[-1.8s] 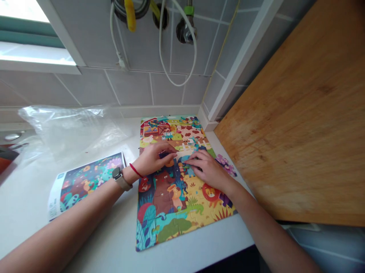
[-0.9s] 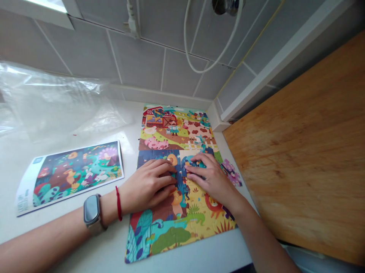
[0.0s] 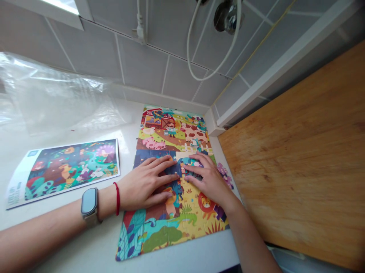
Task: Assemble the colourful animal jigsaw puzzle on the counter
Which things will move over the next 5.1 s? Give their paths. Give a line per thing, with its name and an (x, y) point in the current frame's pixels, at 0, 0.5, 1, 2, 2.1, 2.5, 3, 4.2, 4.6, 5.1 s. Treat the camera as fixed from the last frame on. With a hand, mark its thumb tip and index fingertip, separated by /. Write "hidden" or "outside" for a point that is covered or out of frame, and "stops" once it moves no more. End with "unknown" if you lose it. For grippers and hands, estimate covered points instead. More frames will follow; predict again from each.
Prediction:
teal and purple flower puzzle piece: (196, 168) (201, 169) (204, 169) (206, 168) (205, 168) (207, 167) (206, 164) (205, 159) stops
left hand: (170, 194)/(180, 178) (169, 186)/(172, 183) stops
right hand: (186, 177)/(182, 167) (195, 171)/(191, 165) (198, 168)/(195, 160) (196, 170)/(196, 158) (196, 169)/(196, 157) (199, 166)/(197, 157) (200, 164)/(197, 156) (203, 164)/(200, 151) (199, 167)/(197, 154) (199, 167)/(197, 152)

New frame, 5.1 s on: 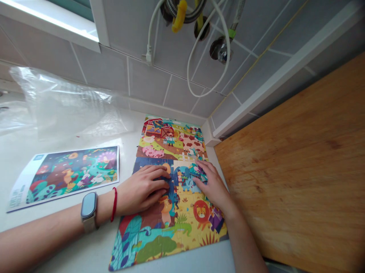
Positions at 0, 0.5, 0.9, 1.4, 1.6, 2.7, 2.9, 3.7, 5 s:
teal and purple flower puzzle piece: (200, 170) (203, 166) (203, 166) (203, 165) (202, 167) (186, 151) (184, 154) hidden hidden
light teal puzzle piece: hidden hidden hidden hidden hidden (206, 170) (207, 166) (199, 157) (193, 154)
left hand: (165, 191)/(169, 191) (165, 191)/(169, 191) (163, 190)/(169, 191) (190, 181)/(198, 171) (194, 173)/(204, 160) (185, 147)/(183, 145) (180, 149)/(177, 145) (197, 157)/(187, 162) (186, 155)/(186, 156)
right hand: (195, 177)/(194, 161) (202, 168)/(207, 153) (222, 162)/(216, 158) (206, 172)/(205, 167) (207, 172)/(205, 169) (201, 174)/(205, 164) (205, 170)/(208, 161) (226, 160)/(229, 147) (207, 167)/(202, 165)

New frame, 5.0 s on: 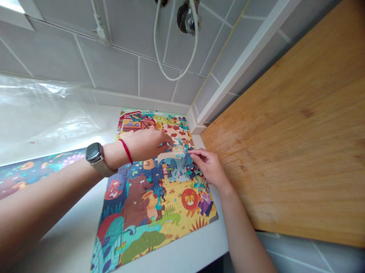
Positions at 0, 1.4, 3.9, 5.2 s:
light teal puzzle piece: (176, 144) (164, 144) stops
left hand: (167, 145)/(169, 147) (154, 158)/(152, 151) unknown
right hand: (191, 155)/(187, 154) (165, 158)/(159, 156) (172, 149)/(167, 151) (190, 143)/(188, 136)

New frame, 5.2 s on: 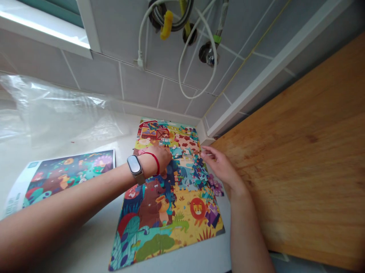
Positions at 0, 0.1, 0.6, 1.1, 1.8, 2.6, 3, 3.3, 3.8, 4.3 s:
left hand: (164, 177)/(166, 161) (165, 177)/(166, 160) (165, 177)/(168, 161) (172, 264)/(177, 246) (175, 213)/(178, 213) unknown
right hand: (202, 153)/(200, 147) (197, 168)/(198, 154) (191, 163)/(193, 163) (192, 161)/(191, 160) (189, 167)/(191, 162) (189, 168)/(191, 163) (196, 161)/(194, 162) (196, 183)/(196, 166) (188, 173)/(192, 161) (201, 154)/(199, 151)

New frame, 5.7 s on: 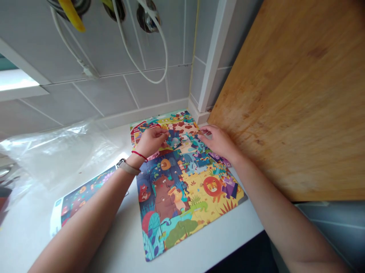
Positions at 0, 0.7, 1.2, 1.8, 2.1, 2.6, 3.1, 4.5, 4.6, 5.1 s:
dark blue puzzle piece: (203, 134) (183, 145) (183, 160) (185, 169) (185, 169) (185, 170) (185, 157) (198, 159) stops
left hand: (170, 135)/(169, 137) (179, 150)/(180, 149) (178, 159)/(180, 158) (177, 171)/(179, 167) (177, 175)/(179, 167) (177, 176)/(178, 167) (178, 165)/(177, 166) (135, 134)/(134, 130) (135, 136)/(135, 132) (148, 134)/(151, 131)
right hand: (198, 135)/(196, 131) (184, 145)/(182, 142) (184, 161)/(183, 157) (189, 178)/(191, 172) (189, 178)/(191, 174) (189, 179)/(187, 175) (186, 164)/(181, 150) (191, 141)/(194, 142) stops

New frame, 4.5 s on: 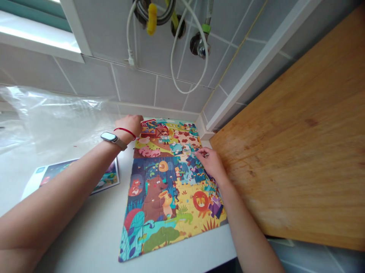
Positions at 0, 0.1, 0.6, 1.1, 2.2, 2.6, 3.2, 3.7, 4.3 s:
light teal puzzle piece: (177, 149) (177, 149) (177, 149) (177, 149) (176, 144) (174, 142) (177, 142) (177, 142) hidden
blue and orange puzzle piece: (152, 124) (152, 124) (153, 125) hidden hidden hidden (166, 133) stops
left hand: (144, 128)/(144, 123) (144, 129)/(143, 126) (156, 132)/(159, 130) (162, 135)/(164, 136) (175, 147)/(177, 141) (173, 144)/(176, 138) (198, 189)/(202, 178) (187, 157)/(188, 155) (184, 154)/(188, 150)
right hand: (194, 152)/(196, 154) (195, 152)/(196, 155) (195, 151)/(194, 155) (203, 156)/(202, 152) (208, 159)/(202, 154) (200, 164)/(200, 157) (216, 151)/(206, 147) (212, 179)/(208, 169) (200, 163)/(198, 155)

